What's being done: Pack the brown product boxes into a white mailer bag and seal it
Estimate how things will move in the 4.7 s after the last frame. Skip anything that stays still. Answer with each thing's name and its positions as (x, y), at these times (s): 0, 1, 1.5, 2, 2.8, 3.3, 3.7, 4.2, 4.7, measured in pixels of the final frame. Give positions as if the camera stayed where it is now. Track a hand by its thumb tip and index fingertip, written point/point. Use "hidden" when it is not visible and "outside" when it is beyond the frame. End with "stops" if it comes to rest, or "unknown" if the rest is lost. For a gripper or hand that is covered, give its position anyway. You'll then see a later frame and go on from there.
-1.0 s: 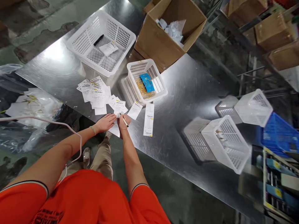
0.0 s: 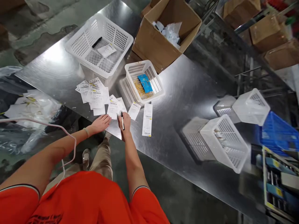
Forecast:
white pen with black tip: (122, 121) (128, 125) (126, 124) (127, 125) (131, 126) (128, 125) (125, 123) (124, 123) hidden
white printed paper slip: (113, 110) (104, 108) stops
white printed paper slip: (113, 100) (113, 100) (113, 100) (113, 100) (113, 100) (121, 111) stops
left hand: (108, 124)/(111, 120) (117, 125)/(121, 121) (117, 125)/(121, 121) (117, 126)/(121, 121) (113, 123)/(117, 120) stops
right hand: (119, 116)/(119, 114) (124, 117)/(122, 123) (123, 117)/(121, 123) (124, 118)/(121, 123) (129, 119)/(126, 122) (126, 116)/(124, 119) (121, 116)/(119, 122) (120, 116)/(118, 122) unknown

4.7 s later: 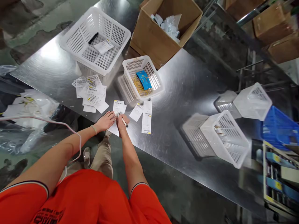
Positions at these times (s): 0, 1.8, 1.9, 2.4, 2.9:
white pen with black tip: hidden (126, 121) (128, 121) (132, 126) (131, 128)
white printed paper slip: (136, 112) (136, 112) (136, 112) (136, 112) (130, 113)

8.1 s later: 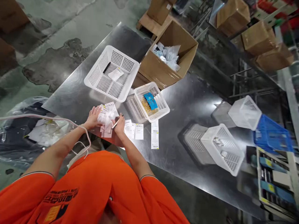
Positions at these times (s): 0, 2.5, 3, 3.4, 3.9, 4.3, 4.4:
white pen with black tip: (116, 123) (142, 141) (142, 134) (143, 135) (129, 134) (125, 133) (126, 133)
bunch of white paper slips: (107, 116) (105, 118) (107, 118) (107, 118) (112, 121) (115, 122) (118, 123)
white printed paper slip: (139, 131) (139, 131) (139, 131) (141, 130) (128, 127) hidden hidden
left hand: (102, 126)/(101, 109) (118, 141)/(123, 142) (102, 126)/(96, 114) (103, 127)/(97, 115) (109, 128)/(101, 115) (108, 127)/(103, 111) (110, 129)/(106, 113)
right hand: (112, 119)/(115, 117) (138, 135)/(141, 136) (139, 132)/(144, 131) (141, 133)/(146, 133) (128, 132)/(133, 130) (122, 131)/(127, 128) (121, 131)/(126, 128)

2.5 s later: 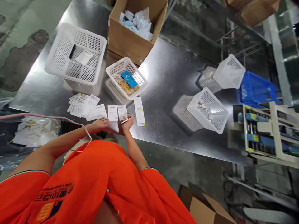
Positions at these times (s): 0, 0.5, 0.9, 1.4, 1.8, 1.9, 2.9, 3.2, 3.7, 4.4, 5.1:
white pen with black tip: (126, 120) (126, 114) (126, 114) (112, 117) (109, 117) (109, 116) (128, 111) stops
bunch of white paper slips: (84, 106) (87, 106) (87, 106) (92, 108) (97, 109) (100, 109) (103, 111) (103, 111) (100, 110) (102, 110) (99, 108)
white printed paper slip: (122, 112) (122, 112) (124, 111) (111, 110) hidden hidden hidden hidden hidden hidden hidden
left hand: (104, 126)/(109, 126) (84, 115)/(75, 105) (85, 116)/(77, 105) (91, 116)/(80, 105) (91, 115)/(82, 100) (94, 117)/(86, 101) (92, 118)/(91, 106) (88, 115)/(89, 104) (89, 112)/(91, 107) (94, 111)/(93, 108) (93, 114)/(92, 109)
right hand: (124, 117)/(126, 117) (124, 113)/(128, 112) (125, 114)/(129, 112) (112, 115)/(116, 113) (106, 116)/(111, 113) (105, 116)/(110, 112) (110, 114)/(116, 108) (114, 112)/(117, 109) (98, 117)/(99, 116) (98, 112)/(99, 111) (97, 109)/(98, 106)

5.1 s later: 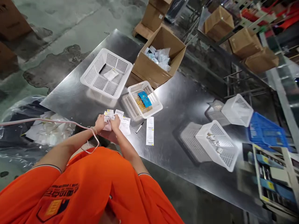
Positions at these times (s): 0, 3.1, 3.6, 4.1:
bunch of white paper slips: (114, 119) (113, 122) (116, 124) (117, 124)
right hand: (111, 120)/(112, 117) (119, 117)/(119, 114) (121, 128)/(127, 124) (126, 127)/(130, 124)

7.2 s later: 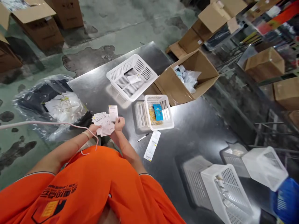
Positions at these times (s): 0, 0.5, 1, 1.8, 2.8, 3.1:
bunch of white paper slips: (104, 123) (103, 125) (102, 127) (123, 133) (126, 136) (127, 135)
right hand: (117, 119)/(115, 120) (108, 128)/(109, 130) (107, 126)/(110, 122) (128, 122)/(129, 120) (126, 127)/(128, 122) (132, 122)/(138, 117)

